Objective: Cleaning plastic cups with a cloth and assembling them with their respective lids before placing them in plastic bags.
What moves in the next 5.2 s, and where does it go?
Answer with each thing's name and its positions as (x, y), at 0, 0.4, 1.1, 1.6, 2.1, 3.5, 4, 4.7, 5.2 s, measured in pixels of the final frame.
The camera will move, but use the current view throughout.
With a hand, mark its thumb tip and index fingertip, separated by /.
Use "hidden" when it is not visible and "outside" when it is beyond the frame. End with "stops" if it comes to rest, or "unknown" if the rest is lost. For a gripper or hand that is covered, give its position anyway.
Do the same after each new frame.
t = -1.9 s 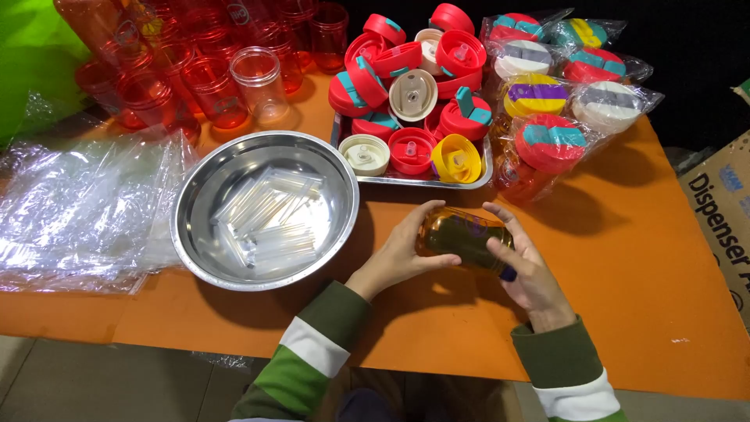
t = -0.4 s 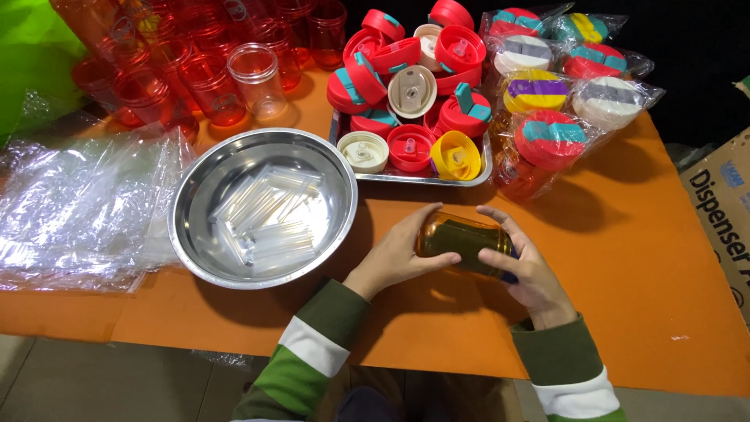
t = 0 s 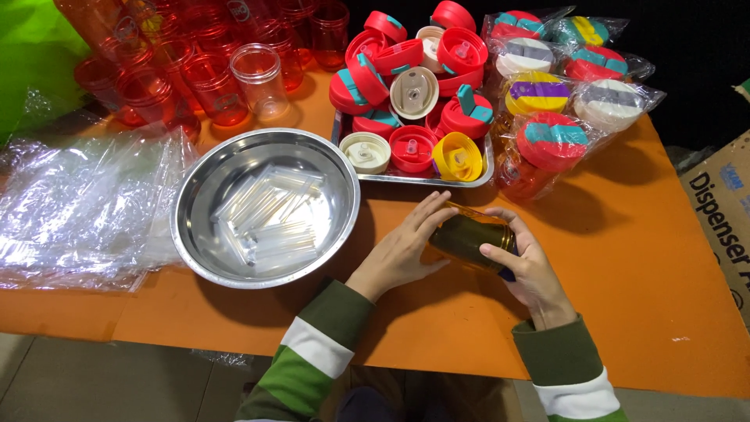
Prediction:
translucent yellow plastic cup: (471, 237) (466, 242) (475, 245) (450, 214) (446, 222) (450, 214) (441, 216) (445, 222) (428, 212)
navy blue cloth: (476, 241) (472, 245) (485, 251) (535, 212) (477, 226) (459, 231) (488, 228) (494, 231) (525, 209)
left hand: (450, 265)/(458, 208) (457, 273)/(453, 209) (437, 261)/(471, 225) (425, 235)/(432, 189) (446, 228)/(442, 201) (425, 211)/(438, 207) (442, 208)/(432, 181) (446, 245)/(441, 205) (434, 250)/(405, 183)
right hand: (483, 248)/(489, 207) (473, 267)/(482, 211) (492, 247)/(496, 203) (554, 214)/(560, 191) (452, 269)/(447, 244) (453, 273)/(441, 244) (482, 256)/(479, 222) (477, 275)/(473, 246) (554, 230)/(545, 198)

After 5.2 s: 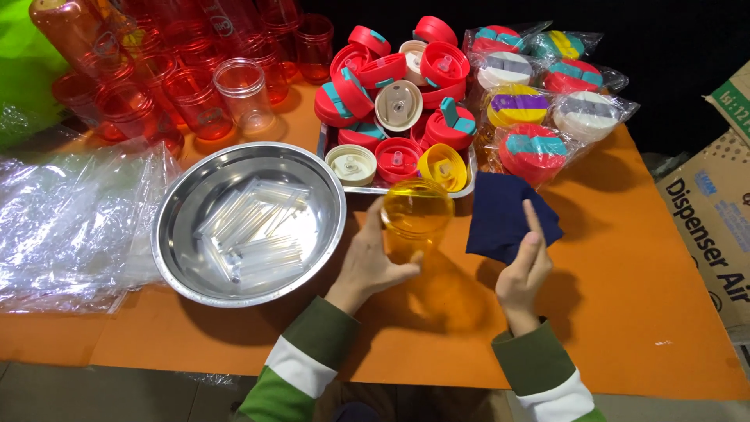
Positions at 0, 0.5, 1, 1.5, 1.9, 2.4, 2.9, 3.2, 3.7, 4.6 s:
translucent yellow plastic cup: (415, 223) (383, 211) stops
navy blue cloth: (509, 218) (552, 213) (536, 212) (531, 210) (533, 207) (534, 207) (532, 221) (489, 221) (472, 230) (440, 245)
yellow lid with purple flap: (443, 168) (443, 168) (443, 168) (443, 168) (443, 169) (448, 167) (473, 218) (459, 239) (453, 243) (439, 245)
left hand: (421, 260)/(390, 195) (400, 238)/(354, 197) (430, 295)/(387, 244) (480, 200)/(461, 157) (444, 185)/(449, 168) (439, 192)/(443, 181) (474, 235)/(466, 224) (447, 230)/(456, 228) (440, 227)/(454, 229) (430, 226)/(449, 229)
right hand: (537, 238)/(528, 207) (575, 245)/(578, 214) (541, 240)/(550, 209) (535, 237)/(535, 204) (538, 235)/(539, 203) (546, 234)/(546, 202) (535, 253)/(527, 215) (488, 250)/(471, 229) (472, 241)/(472, 206) (439, 249)/(433, 222)

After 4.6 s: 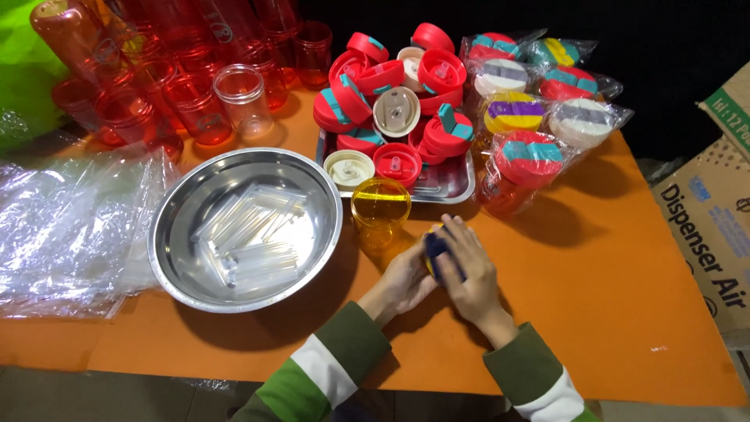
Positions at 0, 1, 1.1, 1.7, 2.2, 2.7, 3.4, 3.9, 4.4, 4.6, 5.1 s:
navy blue cloth: (439, 252) (423, 261) (424, 262) (450, 252) (454, 271) (476, 241) (484, 248) (471, 238) (491, 237) (489, 243) (468, 263)
yellow lid with purple flap: (438, 252) (447, 244) (446, 244) (448, 282) (458, 274) (469, 265) (468, 266) (468, 263) (475, 248) (469, 249) (457, 273)
left hand: (430, 232)/(448, 235) (417, 223)/(442, 230) (416, 222)/(439, 229) (463, 256)/(458, 246) (461, 270)/(464, 282) (465, 278)/(460, 277) (461, 274)/(461, 276) (454, 273)/(452, 278) (465, 274)/(461, 254) (469, 275)/(459, 247) (467, 300)/(459, 270)
right hand: (438, 256)/(432, 229) (415, 283)/(401, 259) (422, 281)/(409, 252) (461, 250)/(454, 240) (454, 270)/(442, 259) (483, 240)/(471, 267) (480, 242)/(468, 233) (493, 235)/(472, 250) (500, 248)/(487, 244) (486, 248)/(478, 240) (469, 262)/(456, 249)

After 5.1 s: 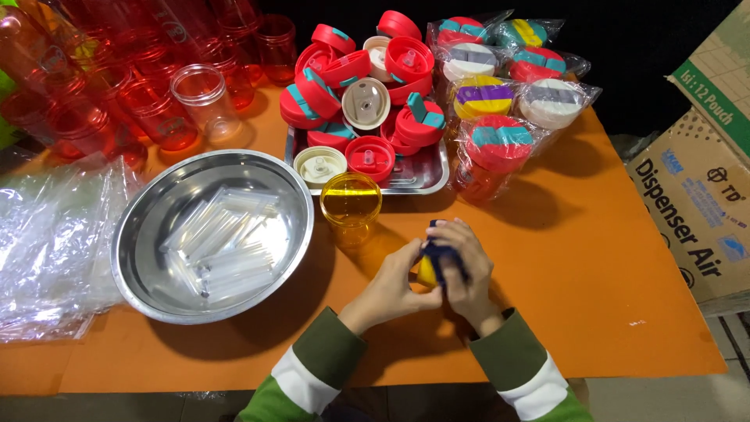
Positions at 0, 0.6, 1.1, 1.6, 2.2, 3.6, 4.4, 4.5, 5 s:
navy blue cloth: (442, 254) (431, 261) (465, 248) (466, 243) (482, 237) (439, 245) (468, 244) (468, 248) (474, 236)
yellow lid with purple flap: (430, 266) (431, 256) (432, 249) (429, 245) (441, 246) (427, 245) (441, 241) (434, 237) (437, 251)
left hand: (445, 291)/(436, 262) (438, 278)/(441, 250) (425, 266)/(426, 230) (420, 244)/(423, 228) (426, 247)/(447, 245) (418, 266)/(420, 259) (456, 286)/(435, 261) (457, 290)/(432, 258) (460, 286)/(426, 212)
right hand: (443, 254)/(430, 242) (427, 268)/(414, 245) (467, 246)/(458, 220) (469, 234)/(446, 246) (459, 252)/(448, 232) (437, 245)/(434, 211) (453, 219)/(444, 226) (450, 232)/(448, 229) (451, 232)/(450, 238)

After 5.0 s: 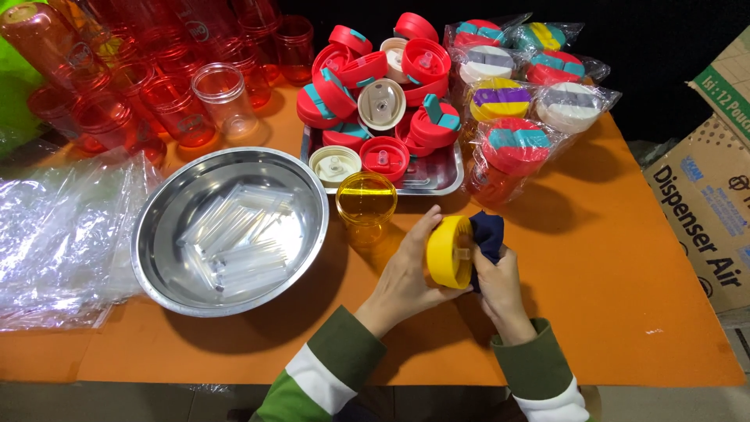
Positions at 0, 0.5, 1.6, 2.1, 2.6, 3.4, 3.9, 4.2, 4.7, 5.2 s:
navy blue cloth: (486, 238) (461, 249) (460, 251) (465, 250) (474, 242) (474, 256) (472, 257) (486, 249) (483, 249) (474, 245)
yellow lid with purple flap: (450, 252) (435, 238) (436, 240) (438, 243) (443, 239) (457, 230) (458, 230) (457, 232) (458, 235) (451, 227)
left hand: (472, 288)/(440, 212) (446, 265)/(424, 207) (451, 270)/(420, 210) (458, 279)/(429, 206) (455, 281)/(426, 204) (435, 243)/(431, 208) (433, 241)/(430, 208) (435, 245)/(431, 208) (434, 242)/(433, 211) (432, 236)/(433, 205)
right hand: (463, 233)/(462, 239) (463, 272)/(460, 254) (458, 285)/(442, 266) (473, 279)/(445, 268) (464, 272)/(463, 255) (456, 271)/(457, 261) (450, 272)/(453, 261) (449, 271)/(463, 256) (460, 272)/(463, 258) (462, 262)/(461, 251)

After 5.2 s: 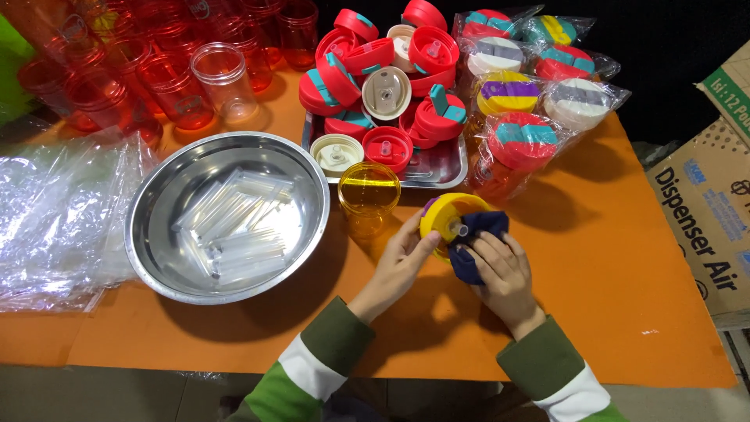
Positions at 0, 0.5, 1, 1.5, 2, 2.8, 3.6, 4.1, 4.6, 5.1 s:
navy blue cloth: (478, 243) (477, 240) (487, 240) (485, 243) (479, 241) (475, 257) (480, 245) (476, 252) (481, 246) (461, 257)
left hand: (436, 232)/(437, 200) (441, 231)/(454, 230) (432, 224)/(445, 229) (430, 222)/(446, 231) (433, 231)/(447, 223) (436, 230)/(444, 219) (431, 226)/(439, 212) (437, 226)/(445, 219) (438, 227)/(444, 214) (428, 229)/(445, 225)
right hand: (465, 259)/(464, 248) (462, 261)/(469, 243) (467, 266)/(461, 242) (456, 268)/(456, 248) (456, 262)/(462, 243) (456, 275)/(444, 251) (464, 264)/(452, 242) (448, 273)/(455, 249) (464, 259)/(459, 249) (447, 273)/(448, 255)

